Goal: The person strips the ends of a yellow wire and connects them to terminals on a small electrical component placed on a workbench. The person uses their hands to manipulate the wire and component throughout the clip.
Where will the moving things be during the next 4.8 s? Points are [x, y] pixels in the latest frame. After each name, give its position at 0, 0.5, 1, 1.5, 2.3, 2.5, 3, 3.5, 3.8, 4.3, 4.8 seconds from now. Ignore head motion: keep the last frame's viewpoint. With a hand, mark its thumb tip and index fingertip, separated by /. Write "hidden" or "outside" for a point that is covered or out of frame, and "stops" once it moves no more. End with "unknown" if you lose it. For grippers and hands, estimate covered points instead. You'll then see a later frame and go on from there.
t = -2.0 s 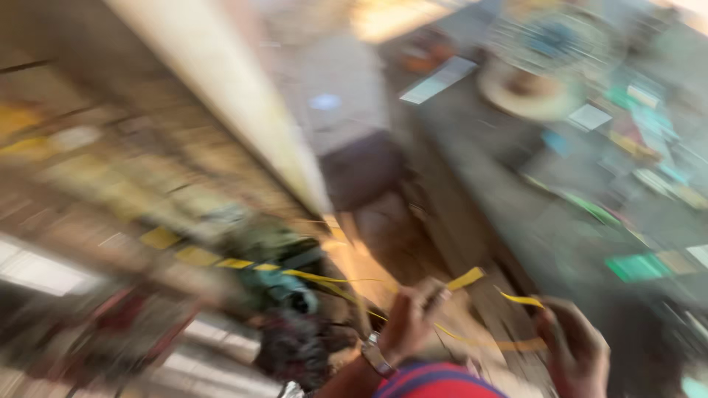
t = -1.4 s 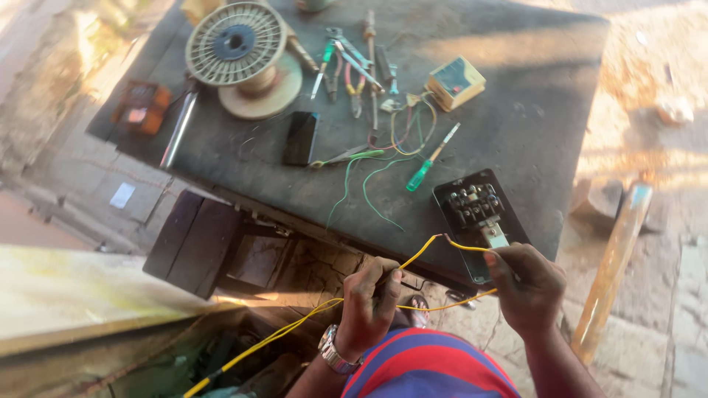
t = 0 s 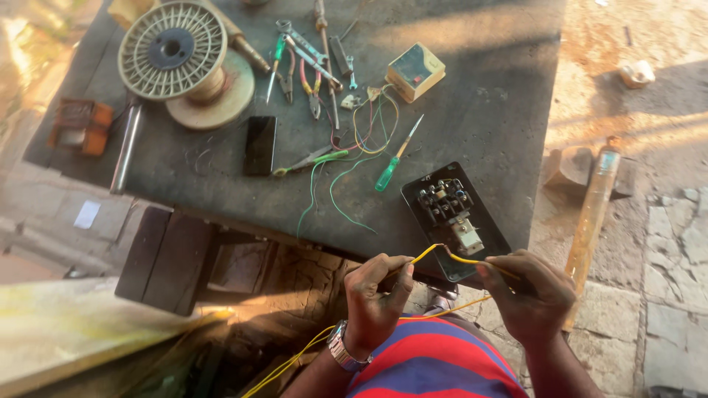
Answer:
yellow wire: [332, 329] [406, 350] [426, 371] [417, 372] [428, 330] [429, 328] [415, 324] [412, 324] stops
left hand: [408, 265]/[410, 260] [477, 303]/[474, 297] [500, 329]/[499, 325] [488, 329]/[488, 325] [492, 284]/[486, 279] [474, 278]/[470, 275] [455, 271]/[450, 270] stops
right hand: [480, 261]/[490, 257] [542, 276]/[555, 274] [571, 295]/[579, 296] [557, 301]/[561, 300] [573, 246]/[577, 247] [537, 228]/[538, 223] [504, 231]/[504, 225] [501, 237]/[501, 234] stops

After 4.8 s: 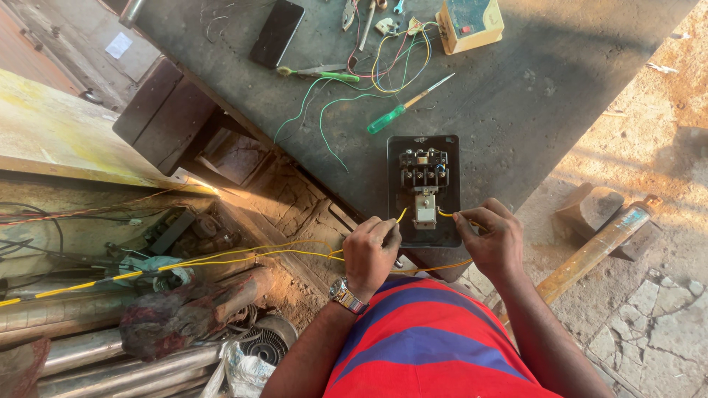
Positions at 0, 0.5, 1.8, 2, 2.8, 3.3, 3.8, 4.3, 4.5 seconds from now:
yellow wire: [334, 256] [334, 256] [334, 257] [333, 259] [331, 240] stops
left hand: [397, 226]/[394, 223] [396, 226]/[394, 223] [397, 227]/[393, 225] [396, 227]/[393, 226] [411, 196]/[408, 197] [414, 195]/[410, 197] [415, 196]/[408, 201] stops
right hand: [457, 216]/[460, 217] [457, 217]/[460, 218] [456, 216]/[458, 216] [455, 216]/[457, 217] [470, 188]/[473, 184] [452, 176]/[454, 168] [446, 173]/[448, 168] stops

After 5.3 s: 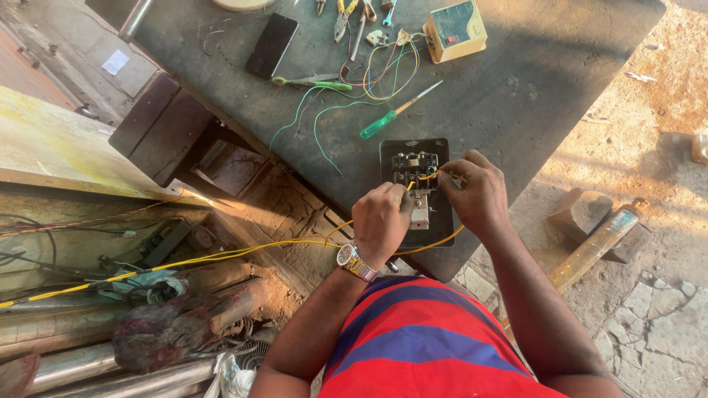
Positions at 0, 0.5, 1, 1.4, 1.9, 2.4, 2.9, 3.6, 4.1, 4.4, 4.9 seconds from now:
left hand: [409, 196]/[402, 199] [407, 195]/[403, 197] [409, 192]/[405, 194] [411, 189]/[408, 188] [410, 190]/[408, 188] [407, 170]/[404, 169] [393, 175]/[391, 175] [389, 189]/[387, 189] [391, 191]/[388, 191] stops
right hand: [441, 173]/[443, 168] [440, 178]/[442, 174] [443, 177]/[444, 173] [448, 173]/[451, 170] [451, 174]/[452, 170] [449, 159]/[451, 155] [444, 166]/[447, 163] [430, 174]/[432, 169] stops

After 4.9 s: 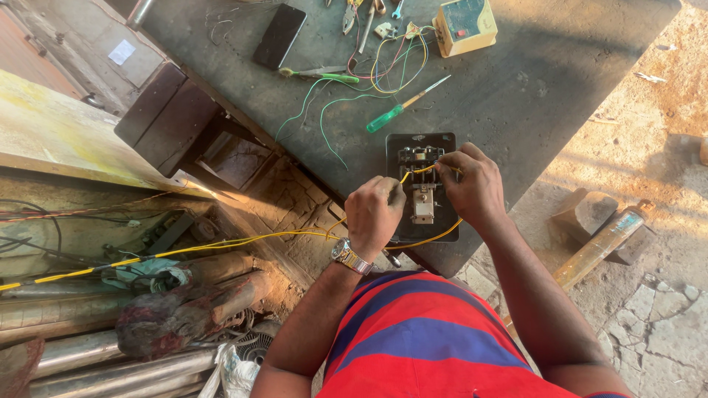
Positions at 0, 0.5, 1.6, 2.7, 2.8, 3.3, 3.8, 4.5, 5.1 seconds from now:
left hand: [400, 187]/[397, 185] [399, 187]/[396, 187] [399, 191]/[396, 192] [398, 191]/[393, 194] [396, 192]/[390, 197] [393, 197]/[392, 197] [399, 204]/[397, 204] stops
right hand: [439, 166]/[441, 161] [440, 166]/[443, 161] [441, 166]/[443, 161] [438, 185]/[435, 176] [442, 186]/[441, 177] [438, 180]/[441, 178] [437, 181]/[439, 178] [435, 178]/[437, 176] [431, 174]/[434, 174]

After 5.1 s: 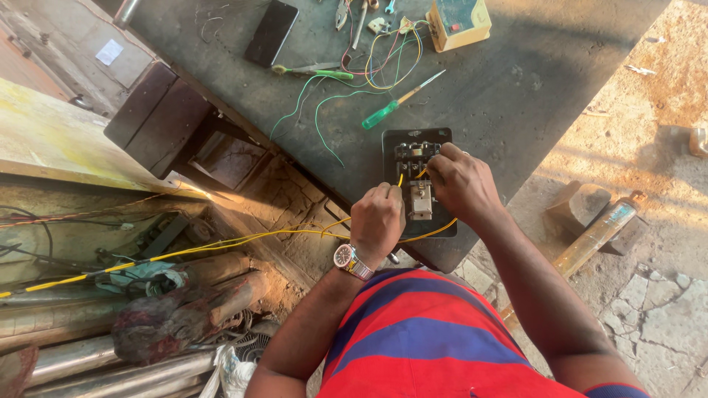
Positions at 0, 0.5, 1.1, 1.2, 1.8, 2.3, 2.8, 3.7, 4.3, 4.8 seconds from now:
left hand: [397, 200]/[396, 200] [396, 198]/[394, 203] [396, 194]/[394, 197] [396, 195]/[395, 196] [404, 193]/[404, 185] stops

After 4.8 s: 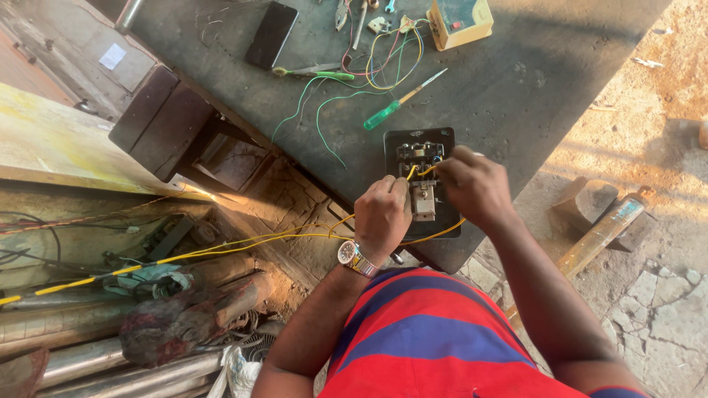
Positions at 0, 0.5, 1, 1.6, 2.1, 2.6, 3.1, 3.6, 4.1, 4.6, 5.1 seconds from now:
left hand: [404, 194]/[405, 189] [414, 190]/[413, 191] [412, 196]/[412, 190] [412, 196]/[412, 191] [411, 194]/[411, 187] [411, 198]/[410, 194] [423, 190]/[420, 193] [422, 193]/[421, 193] [421, 192]/[420, 192] [422, 190]/[421, 190] [407, 194]/[406, 193]
right hand: [438, 168]/[441, 166] [458, 173]/[460, 170] [447, 172]/[448, 169] [449, 173]/[450, 168] [445, 178]/[444, 172] [446, 179]/[447, 174] [469, 182]/[471, 179] [455, 178]/[454, 174] [458, 176]/[455, 169] [458, 171]/[458, 167] [444, 176]/[447, 172]

